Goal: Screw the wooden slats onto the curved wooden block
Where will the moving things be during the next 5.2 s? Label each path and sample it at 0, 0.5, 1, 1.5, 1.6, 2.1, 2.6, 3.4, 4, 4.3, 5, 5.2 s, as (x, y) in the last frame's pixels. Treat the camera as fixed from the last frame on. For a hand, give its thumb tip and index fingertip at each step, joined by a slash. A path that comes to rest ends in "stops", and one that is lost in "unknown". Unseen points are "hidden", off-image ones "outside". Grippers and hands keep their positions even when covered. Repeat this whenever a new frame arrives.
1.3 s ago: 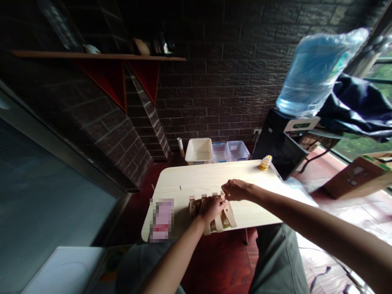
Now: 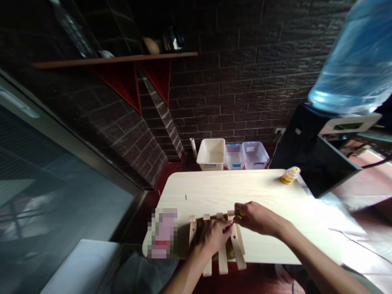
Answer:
right hand: (238, 221)/(239, 219) (239, 221)/(236, 219) (232, 226)/(236, 224) (235, 220)/(232, 218) (237, 219)/(234, 217) (236, 220)/(230, 215) (242, 213)/(230, 210) (240, 216)/(232, 216) (241, 220)/(232, 219) (239, 219)/(232, 220) (239, 222)/(233, 216) (236, 222)/(236, 218)

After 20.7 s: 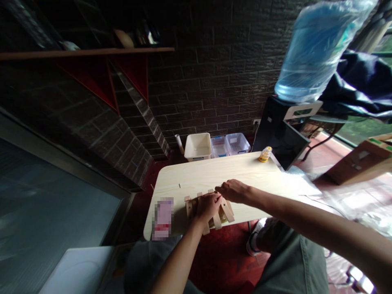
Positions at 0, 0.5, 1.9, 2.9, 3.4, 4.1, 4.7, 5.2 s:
right hand: (224, 192)/(221, 193) (224, 194)/(223, 188) (226, 192)/(225, 188) (226, 193)/(229, 190) (223, 191)/(223, 188) (225, 190)/(221, 188) (224, 190)/(224, 185) (225, 192)/(221, 190)

